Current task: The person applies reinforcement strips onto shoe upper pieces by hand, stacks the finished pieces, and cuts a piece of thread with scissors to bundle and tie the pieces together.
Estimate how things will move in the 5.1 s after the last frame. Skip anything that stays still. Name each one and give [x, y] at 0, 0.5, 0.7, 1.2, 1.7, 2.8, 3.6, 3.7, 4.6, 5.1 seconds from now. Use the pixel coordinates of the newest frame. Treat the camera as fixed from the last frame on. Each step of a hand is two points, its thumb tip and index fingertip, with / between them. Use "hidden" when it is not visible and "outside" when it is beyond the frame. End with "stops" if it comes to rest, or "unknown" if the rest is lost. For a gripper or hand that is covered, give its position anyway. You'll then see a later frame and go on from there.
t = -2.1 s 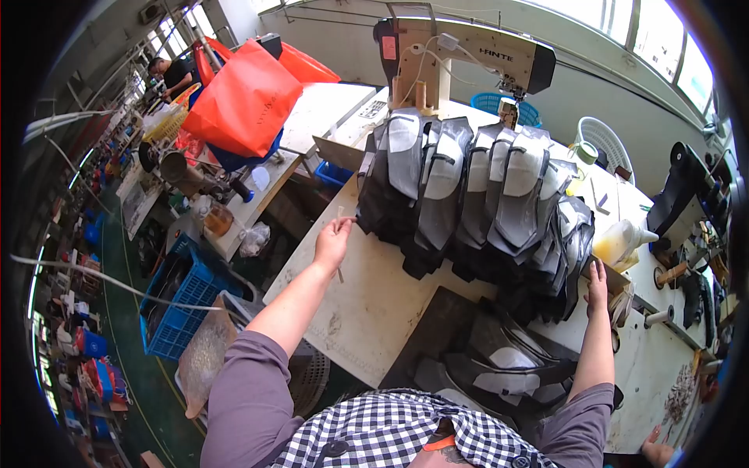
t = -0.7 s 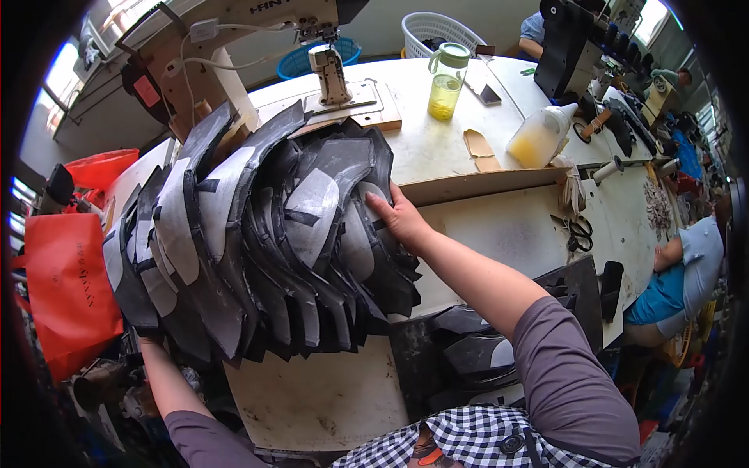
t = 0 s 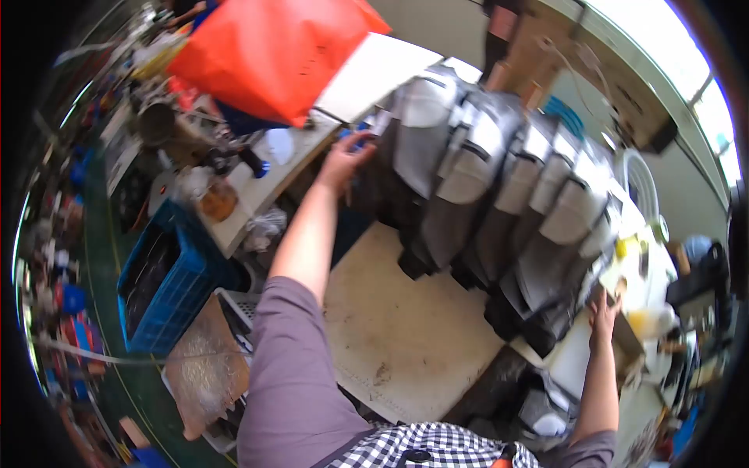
bundle of thin beige reinforcement strips: hidden [392, 315] [486, 431] [553, 454] [565, 379] [560, 359] [597, 357] [598, 349] [431, 314] [449, 221]
stack of black and grey shoe uppers: [541, 404] [541, 404] [541, 404] [544, 438] [536, 406] [598, 351] stops
black and grey shoe upper piece: hidden hidden hidden hidden hidden [570, 402] [551, 427] [573, 431] hidden hidden
left hand: [372, 148]/[368, 134] [407, 292]/[409, 293] [494, 433]/[501, 428] [547, 460]/[563, 458] [564, 391]/[569, 380] [581, 355]/[573, 335] [600, 366]/[601, 356] [601, 362]/[601, 356] [443, 291]/[454, 283] [470, 189]/[475, 178]
right hand: [602, 289]/[618, 293] [554, 460]/[551, 460] [509, 466]/[528, 453] outside [575, 422]/[603, 403] [631, 380]/[636, 373] [553, 443]/[561, 419] [580, 445]/[591, 423] [587, 366]/[603, 335] [567, 272]/[566, 264]

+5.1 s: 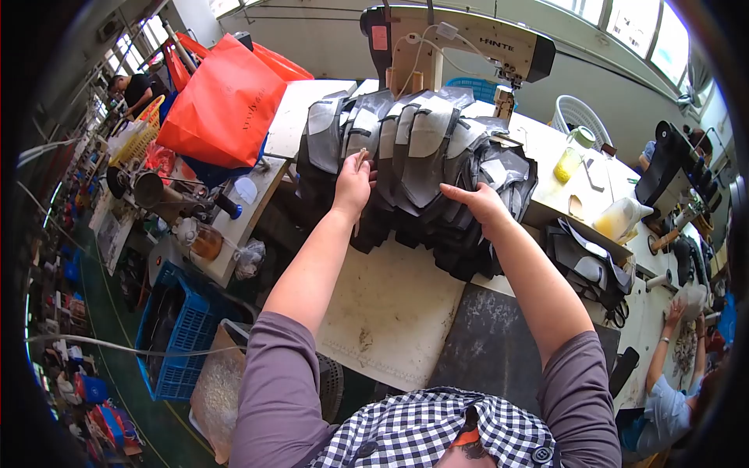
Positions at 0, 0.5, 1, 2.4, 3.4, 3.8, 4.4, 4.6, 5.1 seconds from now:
bundle of thin beige reinforcement strips: [358, 187] [350, 182] [321, 309] [513, 370] [557, 323] [561, 319] [529, 315] [534, 310] [589, 357]
small batch of black and grey shoe uppers: [427, 146] [532, 83] [427, 336] [438, 307] stops
black and grey shoe upper piece: hidden hidden hidden [537, 388] [539, 387] [557, 398] [547, 381] stops
left hand: [362, 160]/[367, 152] [354, 143]/[370, 145] [332, 289]/[338, 292] [518, 398]/[517, 379] [556, 325]/[556, 322] [560, 325]/[566, 321] [530, 328]/[529, 311] [534, 318]/[534, 301] [594, 356]/[593, 360]
right hand: [446, 179]/[467, 185] [547, 92]/[524, 71] [487, 321]/[490, 298] [547, 413]/[548, 410] [557, 383]/[553, 377] [583, 386]/[577, 381] [580, 348]/[588, 335] [584, 346]/[592, 335] [601, 356]/[597, 355]

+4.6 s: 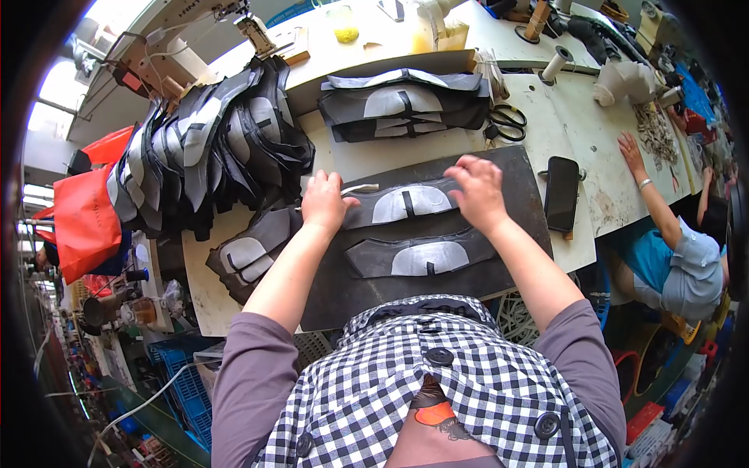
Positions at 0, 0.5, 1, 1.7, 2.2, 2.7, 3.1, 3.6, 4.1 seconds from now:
bundle of thin beige reinforcement strips: [345, 191] [401, 217] [437, 225] [352, 232] [347, 248] [348, 246] [351, 240] [351, 244] [353, 237]
thin reinforcement strip: hidden hidden [447, 224] [495, 213] [373, 195] [365, 194] [368, 194] [369, 193] [405, 183]
left hand: [354, 198]/[338, 182] [409, 212]/[420, 217] [437, 229]/[436, 230] [337, 219]/[345, 219] [363, 230]/[360, 208] [368, 227]/[361, 202] [369, 225]/[362, 201] [371, 227]/[363, 200] [372, 221]/[374, 192]
right hand: [452, 192]/[450, 174] [428, 205]/[428, 205] [449, 232]/[449, 225] [503, 208]/[498, 211] [374, 196]/[376, 192] [372, 191]/[373, 190] [374, 189]/[376, 189] [375, 189]/[377, 189] [440, 169]/[443, 169]

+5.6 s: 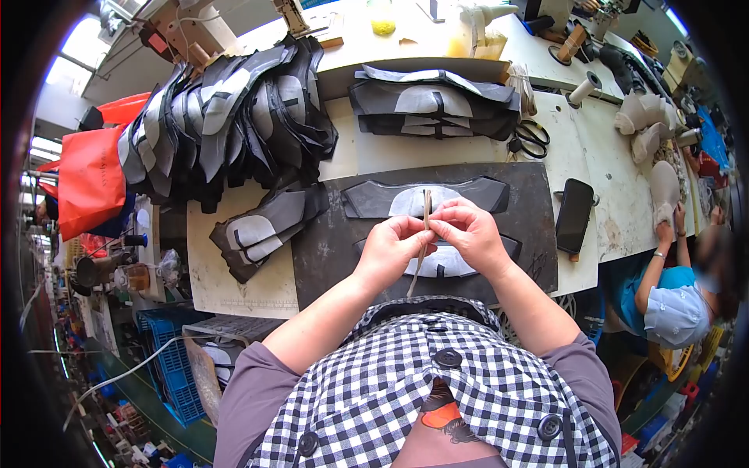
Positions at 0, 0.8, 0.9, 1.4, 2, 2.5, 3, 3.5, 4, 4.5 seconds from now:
bundle of thin beige reinforcement strips: [424, 240] [364, 279] [364, 278] [364, 274] [367, 267] [426, 254] [380, 251] [387, 248] [375, 268] [313, 299]
black and grey shoe upper piece: [440, 260] [440, 260] [440, 260] [440, 260] [440, 260] [440, 260] [437, 260] [431, 191] stops
thin reinforcement strip: [428, 222] [427, 239] [403, 243] [403, 238] [440, 235] [469, 236] [423, 244] [426, 181] stops
thin reinforcement strip: hidden hidden hidden hidden hidden hidden hidden hidden [383, 251] [316, 271]
left hand: [431, 231]/[430, 229] [375, 275]/[379, 267] [389, 275]/[397, 256] [390, 270]/[395, 245] [389, 266]/[404, 240] [449, 264]/[466, 236] [402, 252]/[399, 249] [397, 249]/[407, 250] [370, 258]/[374, 257] [324, 282]/[325, 281]
right hand: [433, 224]/[431, 222] [433, 247]/[435, 244] [412, 249]/[412, 243] [415, 243]/[412, 240] [475, 238]/[478, 237] [483, 236]/[488, 238] [439, 280]/[433, 242] [393, 248]/[392, 240] [393, 255]/[394, 250] [324, 282]/[320, 277]

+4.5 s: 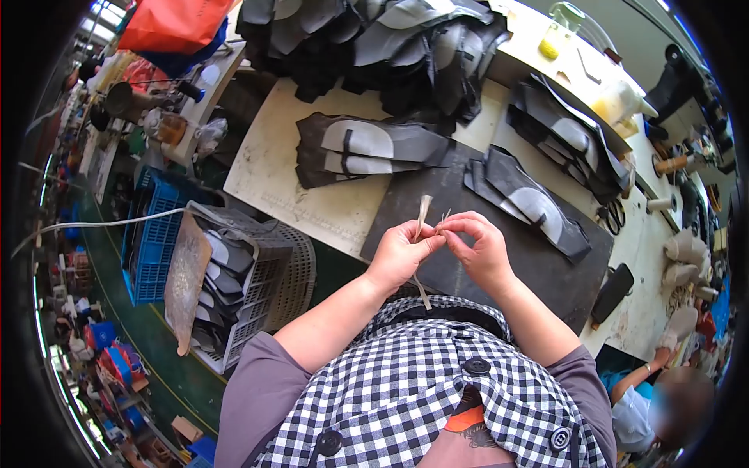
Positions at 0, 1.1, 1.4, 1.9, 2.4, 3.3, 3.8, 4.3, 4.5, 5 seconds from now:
bundle of thin beige reinforcement strips: [417, 246] [376, 187] [390, 163] [392, 135] [465, 218] [346, 160] [308, 121] [462, 229] [452, 246] [449, 273]
small batch of black and grey shoe uppers: [369, 147] [357, 149] [383, 154] [409, 157] stops
black and grey shoe upper piece: hidden hidden hidden [335, 285] [432, 257] [446, 302] [511, 273] [503, 284] stops
black and grey shoe upper piece: hidden hidden hidden hidden hidden [404, 192] [379, 168] stops
thin reinforcement strip: [444, 220] [389, 158] [405, 185] [441, 215] [486, 254] [487, 305] [555, 286] [538, 273] [509, 261] [491, 256]
left hand: [442, 234]/[439, 234] [391, 197]/[400, 176] [390, 166]/[400, 159] [408, 140]/[415, 133] [480, 254]/[480, 247] [377, 147]/[371, 143] [315, 100]/[312, 96] [470, 245]/[467, 221] [456, 251]/[470, 234] [468, 274]/[494, 259]
right hand: [445, 235]/[443, 228] [409, 163]/[405, 157] [422, 194]/[420, 186] [387, 289]/[382, 279] [492, 274]/[489, 263] [490, 352]/[485, 350] [562, 291]/[563, 291] [541, 281]/[542, 283] [514, 268]/[516, 268] [495, 259]/[495, 258]

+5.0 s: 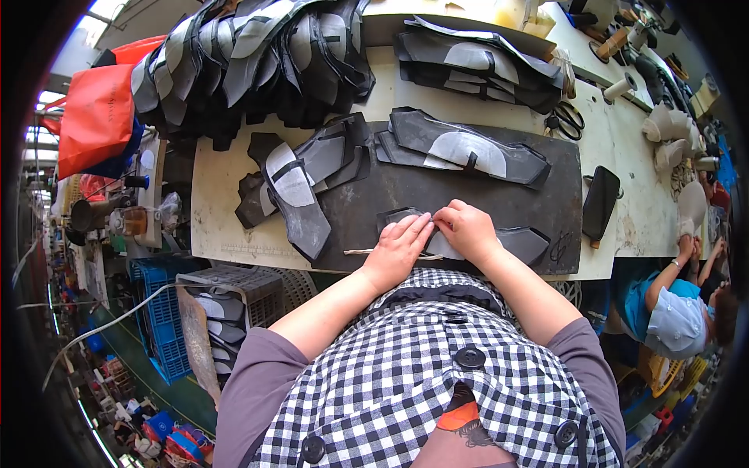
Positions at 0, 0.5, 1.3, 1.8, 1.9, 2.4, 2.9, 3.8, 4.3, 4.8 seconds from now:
bundle of thin beige reinforcement strips: [392, 254] [397, 251] [437, 217] [399, 230] [393, 228] [336, 232] [251, 197] [369, 217] [379, 264] [370, 263]
black and grey shoe upper piece: [462, 240] [462, 240] [464, 240] [472, 119] stops
black and grey shoe upper piece: [290, 186] [290, 186] [290, 186] [290, 186] [290, 186] [290, 186] [268, 152] [440, 248] stops
thin reinforcement strip: [432, 219] [473, 224] [474, 225] hidden hidden hidden hidden hidden hidden hidden
thin reinforcement strip: hidden hidden hidden hidden hidden [371, 205] [342, 195] [579, 221] [396, 224] [440, 231]
left hand: [414, 246]/[433, 222] [416, 245]/[438, 221] [459, 220]/[457, 212] [421, 216]/[423, 211] [414, 216]/[418, 212] [343, 216]/[358, 215] [257, 165]/[255, 160] [387, 225]/[376, 212] [389, 260]/[396, 237] [391, 254]/[407, 229]
right hand: [438, 221]/[439, 219] [514, 230]/[517, 230] [476, 265]/[492, 226] [416, 226]/[414, 207] [403, 218]/[399, 198] [371, 199]/[360, 199] [337, 163]/[338, 158] [588, 202]/[586, 205] [404, 229]/[410, 226] [476, 238]/[482, 236]

